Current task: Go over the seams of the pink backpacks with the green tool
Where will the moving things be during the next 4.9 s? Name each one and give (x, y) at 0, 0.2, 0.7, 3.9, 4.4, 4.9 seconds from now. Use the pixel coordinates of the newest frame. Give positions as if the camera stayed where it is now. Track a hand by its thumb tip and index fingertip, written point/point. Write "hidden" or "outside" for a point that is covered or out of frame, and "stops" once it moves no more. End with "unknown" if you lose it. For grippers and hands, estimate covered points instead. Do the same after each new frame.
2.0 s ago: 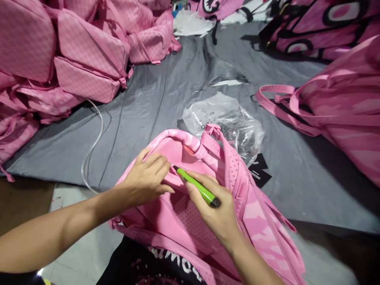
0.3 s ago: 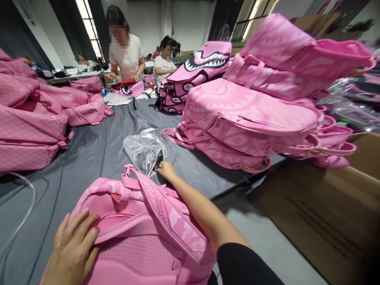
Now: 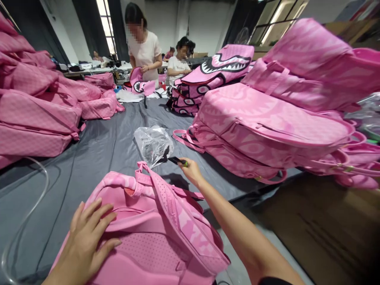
green pen-shaped tool: (185, 163) (186, 189) (160, 216) hidden hidden (157, 161)
pink camouflage backpack: (145, 234) (134, 242) (273, 88) stops
pink camouflage backpack: (40, 113) (40, 113) (40, 113) (40, 113) (49, 120) (122, 161)
pink camouflage backpack: (34, 142) (34, 142) (34, 142) (33, 143) (42, 155) (58, 210)
black card tag: (176, 161) (171, 180) (138, 214) hidden hidden hidden
left hand: (114, 234)/(115, 216) (120, 220)/(125, 207) (127, 227)/(128, 225) (57, 138)/(53, 133) (65, 152)/(64, 151) (11, 273)/(32, 237)
right hand: (177, 162)/(176, 163) (180, 178)/(171, 172) (143, 211)/(146, 221) unknown

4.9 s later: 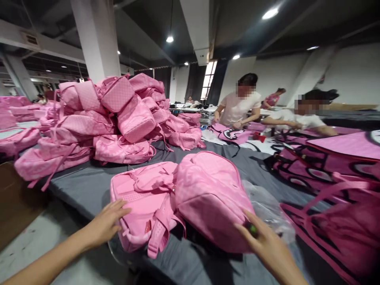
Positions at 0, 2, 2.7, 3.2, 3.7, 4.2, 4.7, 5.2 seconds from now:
green pen-shaped tool: (252, 230) outside outside outside outside outside outside outside
pink camouflage backpack: (213, 202) outside outside outside outside outside outside (235, 280)
pink camouflage backpack: (144, 203) (138, 170) stops
left hand: (118, 225)/(131, 212) outside outside (222, 243)/(233, 233) outside/(229, 265) (210, 249)/(204, 233) (230, 284)/(214, 253) (228, 281)/(217, 252)
right hand: (240, 225)/(245, 213) outside outside outside outside/(249, 265) outside/(254, 283) outside outside/(262, 277)

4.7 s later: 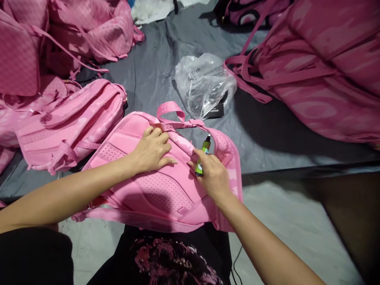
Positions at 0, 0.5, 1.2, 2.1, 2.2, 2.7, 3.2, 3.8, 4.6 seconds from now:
green pen-shaped tool: (203, 156) (205, 159) (202, 145) (198, 157) (194, 159) (194, 156) (189, 157) (167, 182) (159, 199)
pink camouflage backpack: (163, 174) (159, 171) (149, 169) (141, 170) (140, 169) (140, 170) (147, 176) (142, 202) (146, 193)
left hand: (175, 163)/(163, 150) (173, 163)/(162, 150) (174, 161)/(166, 155) (171, 159)/(168, 161) (170, 159)/(167, 161) (168, 159)/(167, 161) (154, 161)/(146, 155) (136, 189)/(128, 182) (148, 165)/(153, 125)
right hand: (192, 162)/(194, 152) (189, 161)/(190, 146) (182, 144)/(184, 152) (178, 154)/(179, 154) (177, 155)/(178, 155) (175, 153)/(177, 155) (174, 156)/(176, 157) (155, 181)/(146, 170) (153, 192)/(141, 188)

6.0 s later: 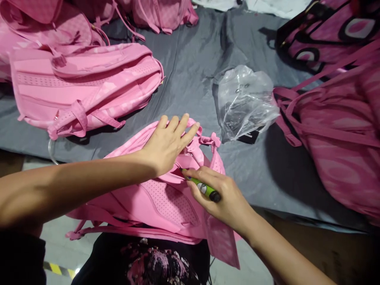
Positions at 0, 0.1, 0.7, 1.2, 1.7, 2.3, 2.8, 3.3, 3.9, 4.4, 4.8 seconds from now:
green pen-shaped tool: (203, 187) (200, 183) (194, 181) (193, 185) (191, 181) (187, 183) (194, 183) (177, 173) (173, 169) (171, 170) (177, 169)
pink camouflage backpack: (160, 190) (159, 190) (155, 187) (154, 187) (158, 188) (171, 203) (178, 200) (178, 198) (166, 196) (165, 196) (161, 187)
left hand: (177, 152)/(197, 125) (177, 150)/(196, 125) (176, 149)/(194, 126) (178, 148)/(195, 126) (177, 148)/(195, 126) (152, 151)/(185, 121) (149, 146)/(181, 122) (148, 139)/(181, 115) (146, 137)/(178, 117) (148, 137)/(177, 116) (147, 137)/(174, 117)
right hand: (191, 183)/(183, 175) (189, 182)/(184, 173) (186, 181)/(179, 175) (185, 180)/(178, 175) (183, 179)/(178, 174) (186, 181)/(183, 184) (191, 181)/(183, 177) (169, 169)/(165, 160) (163, 167)/(163, 158) (166, 166)/(165, 157) (168, 167)/(163, 162)

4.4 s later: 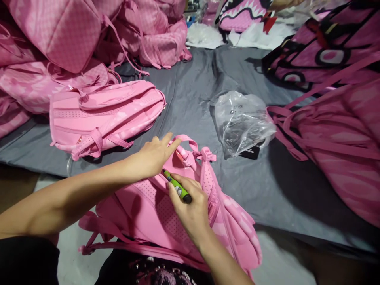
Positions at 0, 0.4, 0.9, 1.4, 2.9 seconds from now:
green pen-shaped tool: (177, 187) (182, 185) (222, 182) (264, 179) (162, 162)
pink camouflage backpack: (172, 212) (168, 204) (179, 199) (170, 210) (180, 210)
black card tag: (250, 152) (250, 152) (256, 152) (221, 169) hidden
left hand: (156, 156)/(181, 137) (154, 156)/(178, 138) (153, 157)/(176, 139) (159, 158)/(183, 137) (147, 170)/(146, 145)
right hand: (172, 183)/(171, 174) (174, 184)/(169, 179) (250, 151)/(253, 150) (240, 172)/(235, 173) (148, 166)/(148, 163)

